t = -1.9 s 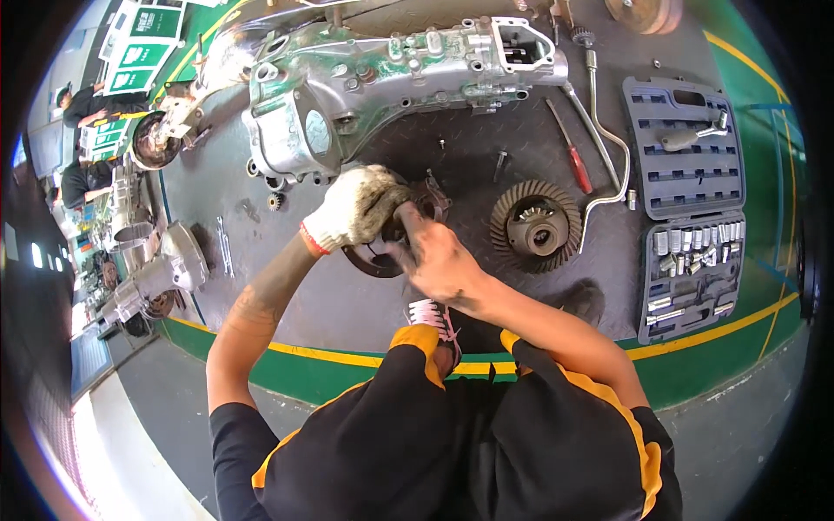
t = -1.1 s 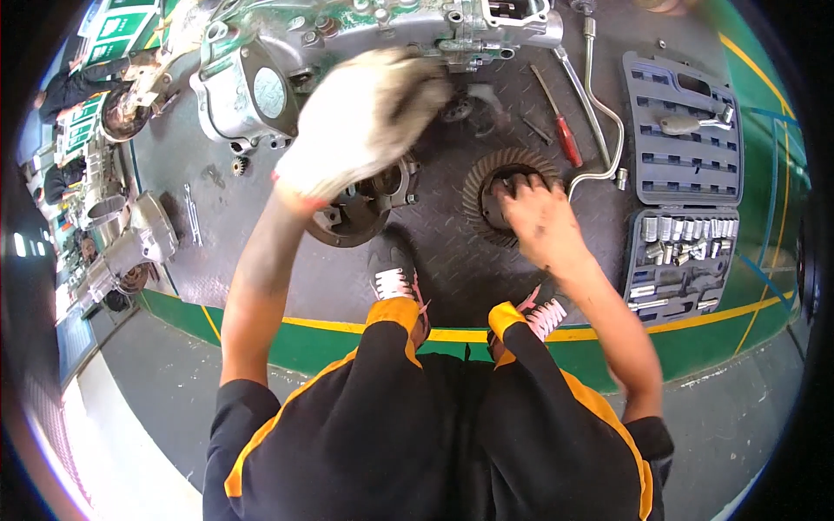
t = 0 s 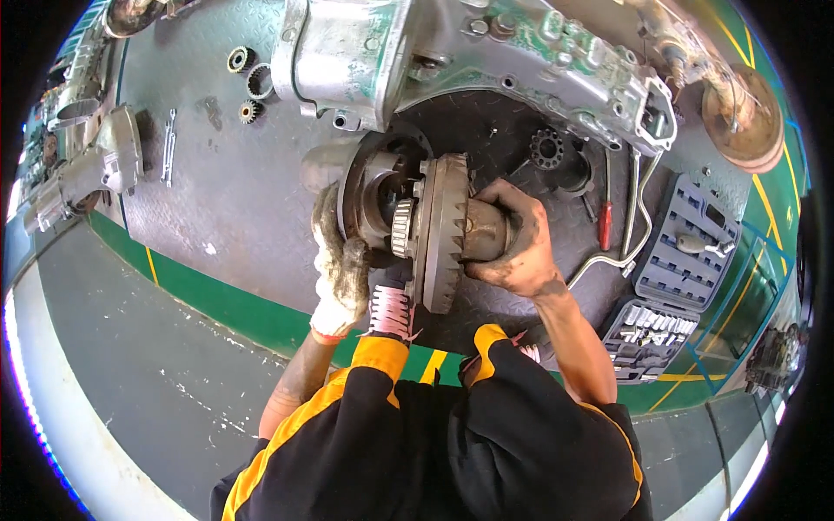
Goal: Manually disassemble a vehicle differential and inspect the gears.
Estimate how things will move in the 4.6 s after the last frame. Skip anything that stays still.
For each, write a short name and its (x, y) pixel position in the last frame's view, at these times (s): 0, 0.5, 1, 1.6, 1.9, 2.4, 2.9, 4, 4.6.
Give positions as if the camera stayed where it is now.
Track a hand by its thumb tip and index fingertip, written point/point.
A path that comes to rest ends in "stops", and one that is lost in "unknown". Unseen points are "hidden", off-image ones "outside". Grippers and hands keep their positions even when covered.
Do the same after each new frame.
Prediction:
differential case with ring gear: (447, 232) (412, 199) (411, 203) (423, 204) (432, 221) (430, 224) (561, 289) (548, 279) (529, 278)
differential carrier housing: (378, 189) (371, 195) (366, 190) (367, 190) (362, 191) (360, 193) (388, 196) (382, 193) (382, 193)
left hand: (363, 247)/(341, 199) (366, 239)/(347, 194) (362, 230)/(344, 187) (340, 221)/(330, 181) (337, 211)/(313, 175) (386, 236)/(323, 182) (407, 233)/(342, 211) (437, 280)/(422, 254) (495, 265)/(483, 240)
right hand: (469, 261)/(476, 210) (454, 243)/(462, 198) (449, 230)/(463, 185) (509, 225)/(510, 196) (438, 226)/(453, 180) (430, 205)/(434, 172) (553, 294)/(574, 269) (526, 305)/(567, 268) (525, 297)/(556, 258)

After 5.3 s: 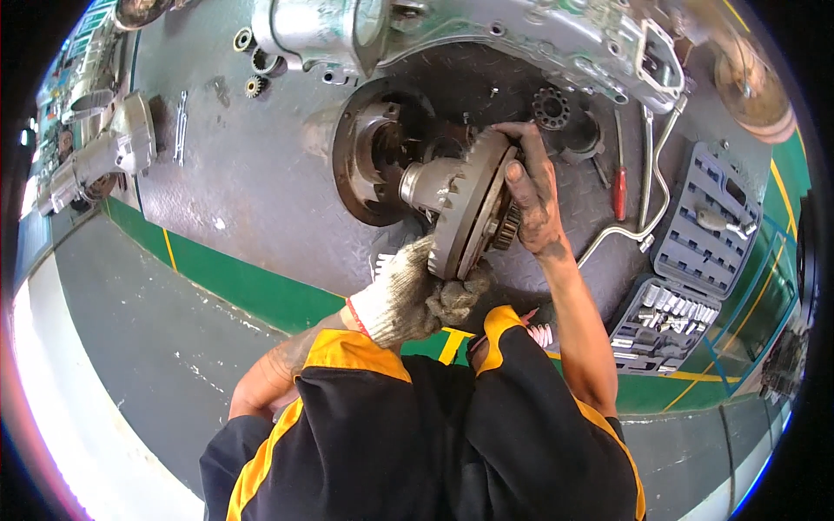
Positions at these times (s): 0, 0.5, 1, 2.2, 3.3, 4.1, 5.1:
differential case with ring gear: (467, 202) (435, 191) (425, 182) (412, 166) (516, 263) (497, 248) (456, 175)
left hand: (444, 219)/(489, 251) (425, 190)/(466, 210) (425, 194)/(458, 197) (446, 166)/(466, 170) (457, 276)/(465, 234) (432, 264)/(432, 207) (362, 196)/(338, 151)
right hand: (499, 169)/(501, 133) (445, 139)/(476, 129) (433, 115)/(465, 117) (486, 79)/(457, 122) (596, 258)/(556, 218) (535, 263)/(540, 208) (479, 193)/(493, 124)

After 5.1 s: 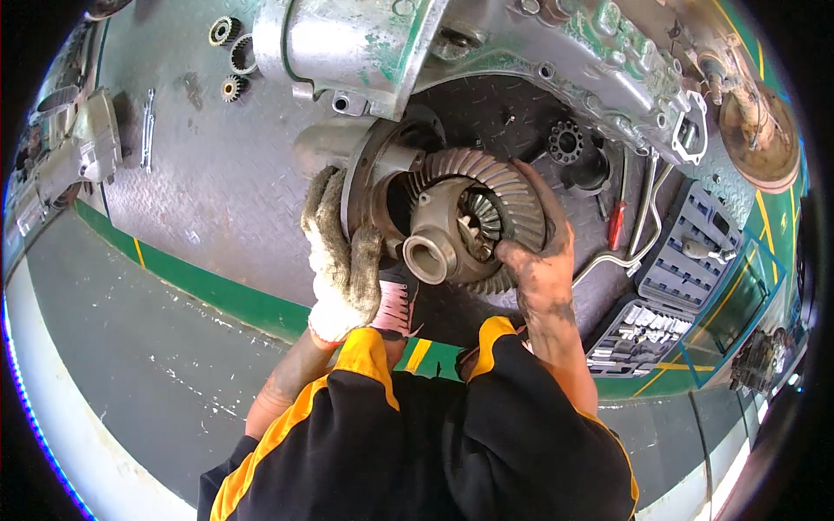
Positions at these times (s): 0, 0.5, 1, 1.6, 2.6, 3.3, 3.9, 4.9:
differential case with ring gear: (474, 221) (462, 214) (453, 204) (443, 206) (436, 207) (412, 197) (374, 218) (453, 287)
differential carrier housing: (380, 176) (370, 174) (373, 169) (376, 173) (377, 173) (380, 198) (363, 212) (502, 293)
left hand: (366, 234)/(339, 182) (372, 234)/(354, 182) (364, 230)/(340, 180) (405, 214)/(336, 148) (396, 211)/(330, 158) (374, 204)/(317, 157) (318, 233)/(278, 208) (346, 260)/(346, 213)
right hand: (500, 246)/(515, 165) (482, 226)/(508, 159) (477, 200)/(497, 149) (479, 215)/(479, 148) (466, 220)/(473, 152) (474, 163)/(442, 160) (457, 168)/(410, 188) (564, 334)/(554, 274)

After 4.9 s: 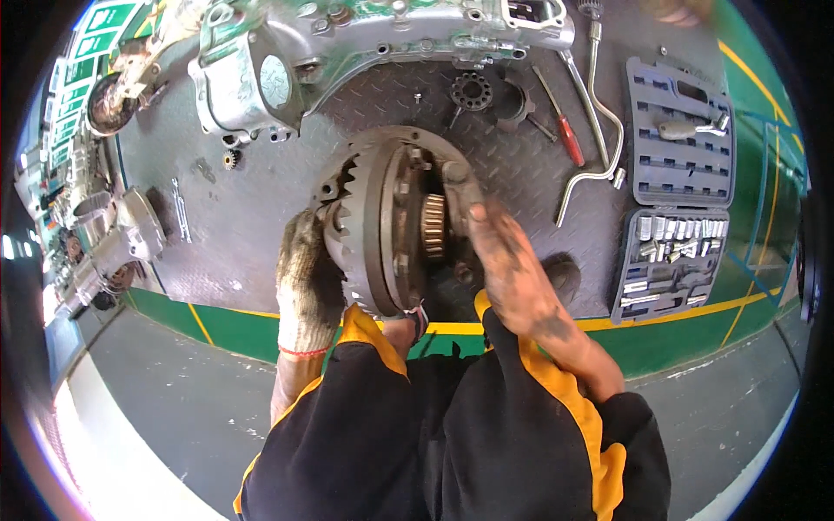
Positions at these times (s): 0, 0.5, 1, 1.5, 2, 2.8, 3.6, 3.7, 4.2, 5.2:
differential case with ring gear: (378, 227) (441, 225) (430, 241) (463, 255) (482, 259) (507, 199) (509, 198) (505, 194) (510, 209) (522, 205)
differential carrier housing: (410, 215) (441, 213) (439, 227) (459, 248) (467, 283) (481, 243) (483, 245) (489, 256) stops
left hand: (305, 235)/(307, 208) (364, 244)/(364, 209) (356, 269)/(352, 228) (389, 263)/(392, 222) (424, 220)/(451, 225) (449, 171)/(462, 178) (460, 174)/(468, 153) (481, 192)/(479, 143) (481, 201)/(485, 143) (485, 209)/(515, 159)
right hand: (478, 228)/(458, 185) (487, 251)/(514, 225) (472, 284)/(500, 251) (504, 319)/(513, 264) (520, 311)/(511, 273) (575, 227)/(572, 203) (551, 210)/(507, 145) (547, 210)/(495, 145) (531, 252)/(494, 148) (584, 226)/(572, 200)

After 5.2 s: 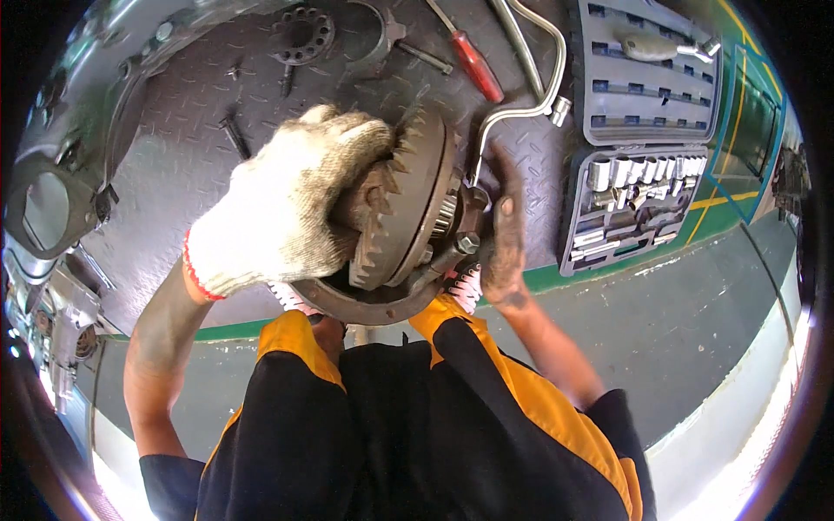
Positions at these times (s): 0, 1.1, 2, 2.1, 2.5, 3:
differential case with ring gear: (399, 198) (368, 187) (370, 185) (373, 186) (327, 198) (325, 198)
differential carrier housing: (380, 276) (363, 264) (334, 272) (333, 274) (351, 275) (359, 254)
left hand: (345, 215)/(374, 130) (327, 199)/(361, 94) (234, 112)/(323, 106) (232, 134)/(323, 111) (281, 208)/(271, 143) (290, 220)/(260, 153)
right hand: (507, 204)/(490, 150) (381, 262)/(442, 160) (436, 159)/(438, 94) (445, 155)/(437, 95) (429, 102)/(347, 95) (468, 164)/(473, 164)

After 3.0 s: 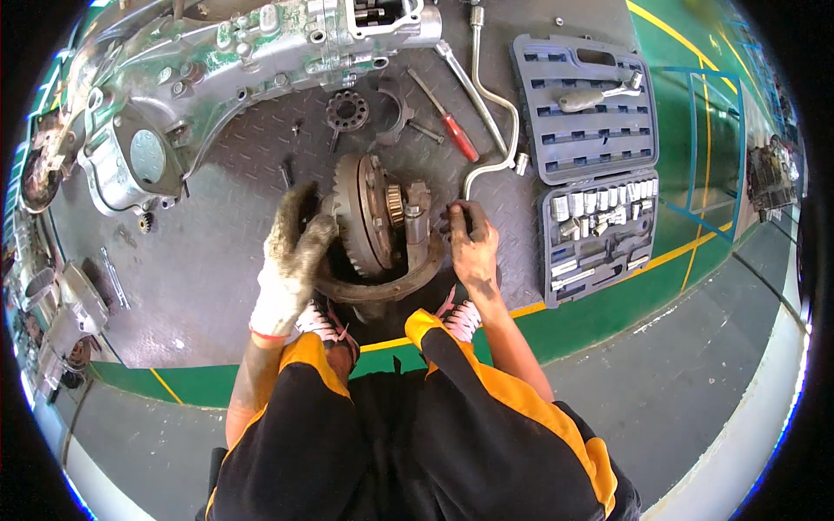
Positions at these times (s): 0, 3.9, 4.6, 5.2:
differential carrier housing: (382, 258) (378, 263) (358, 251) (327, 257)
chrome speed handle wrench: (512, 112) hidden (512, 208) (512, 208)
left hand: (337, 224)/(317, 182) (405, 218)/(412, 191) (357, 229)/(363, 209) (298, 249)/(309, 222)

